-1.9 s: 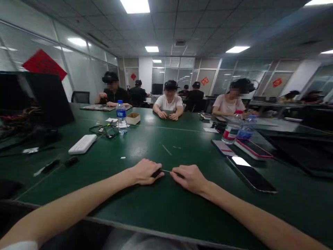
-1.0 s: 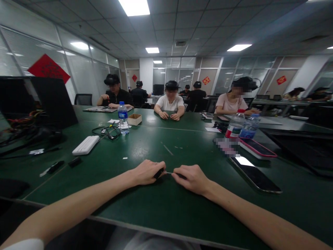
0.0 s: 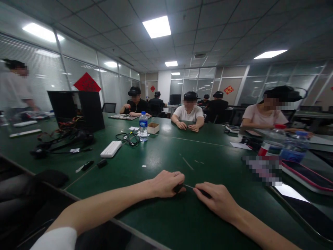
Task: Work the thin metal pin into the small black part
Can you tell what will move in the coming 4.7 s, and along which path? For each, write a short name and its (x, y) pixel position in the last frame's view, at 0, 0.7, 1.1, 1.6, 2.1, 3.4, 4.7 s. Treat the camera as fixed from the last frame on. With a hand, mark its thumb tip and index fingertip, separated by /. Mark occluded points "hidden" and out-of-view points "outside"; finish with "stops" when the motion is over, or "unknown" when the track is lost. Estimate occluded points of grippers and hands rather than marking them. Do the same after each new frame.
thin metal pin tool: (191, 187) (189, 186) (189, 188) (190, 188) (189, 189) (187, 185) (182, 204)
left hand: (184, 190)/(180, 183) (184, 189)/(178, 186) (183, 190)/(178, 187) (182, 192)/(179, 182) (180, 188)/(177, 183) (182, 186)/(176, 183) (181, 188)/(172, 186)
right hand: (196, 190)/(193, 189) (196, 191)/(194, 191) (195, 192)/(194, 191) (196, 192)/(194, 190) (195, 192)/(193, 192) (193, 186)/(193, 188) (188, 205)/(188, 207)

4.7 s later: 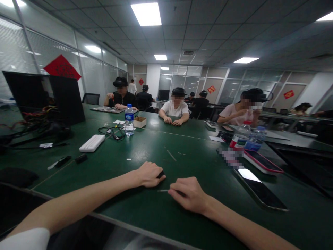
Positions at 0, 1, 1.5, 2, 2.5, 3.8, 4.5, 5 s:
thin metal pin tool: (165, 190) (172, 178) (171, 176) (170, 178) (160, 200) (161, 192) (171, 175) (172, 175)
right hand: (171, 191)/(171, 192) (177, 179)/(176, 179) (177, 178)/(176, 178) (176, 180)/(175, 180) (169, 200)/(170, 199) (170, 194)/(169, 193) (178, 177)/(176, 177) (178, 177)/(176, 177)

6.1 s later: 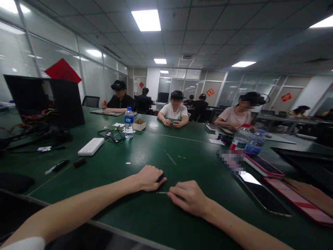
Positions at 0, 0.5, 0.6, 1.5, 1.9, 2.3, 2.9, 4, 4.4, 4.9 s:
thin metal pin tool: (164, 193) (171, 181) (171, 180) (170, 181) (170, 182) (166, 192) (172, 183) (170, 188) (171, 186) (171, 184)
right hand: (171, 196)/(171, 197) (176, 183)/(175, 184) (176, 183)/(175, 184) (175, 185)/(174, 185) (175, 185)/(174, 185) (175, 191)/(173, 192) (177, 185)/(176, 185) (177, 191)/(174, 192) (177, 188)/(175, 189) (177, 185)/(176, 187)

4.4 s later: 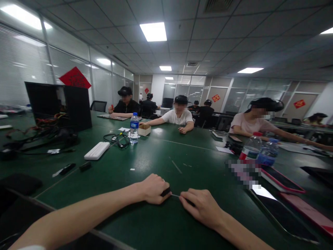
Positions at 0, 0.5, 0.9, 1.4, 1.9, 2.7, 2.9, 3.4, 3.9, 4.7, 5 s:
thin metal pin tool: (177, 197) (176, 194) (177, 193) (163, 234) (176, 194) stops
right hand: (183, 199)/(181, 199) (183, 196)/(182, 198) (183, 195)/(182, 198) (174, 228)/(174, 227) (182, 197)/(180, 197) (183, 194)/(181, 196) stops

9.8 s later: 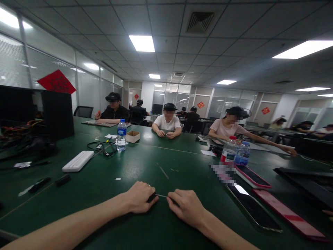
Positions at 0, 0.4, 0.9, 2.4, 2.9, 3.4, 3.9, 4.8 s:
right hand: (170, 198)/(169, 198) (169, 199)/(168, 198) (168, 201)/(167, 201) (169, 200)/(168, 201) (169, 199)/(167, 200) (168, 200)/(167, 202) (170, 205)/(168, 206) (170, 200)/(168, 201)

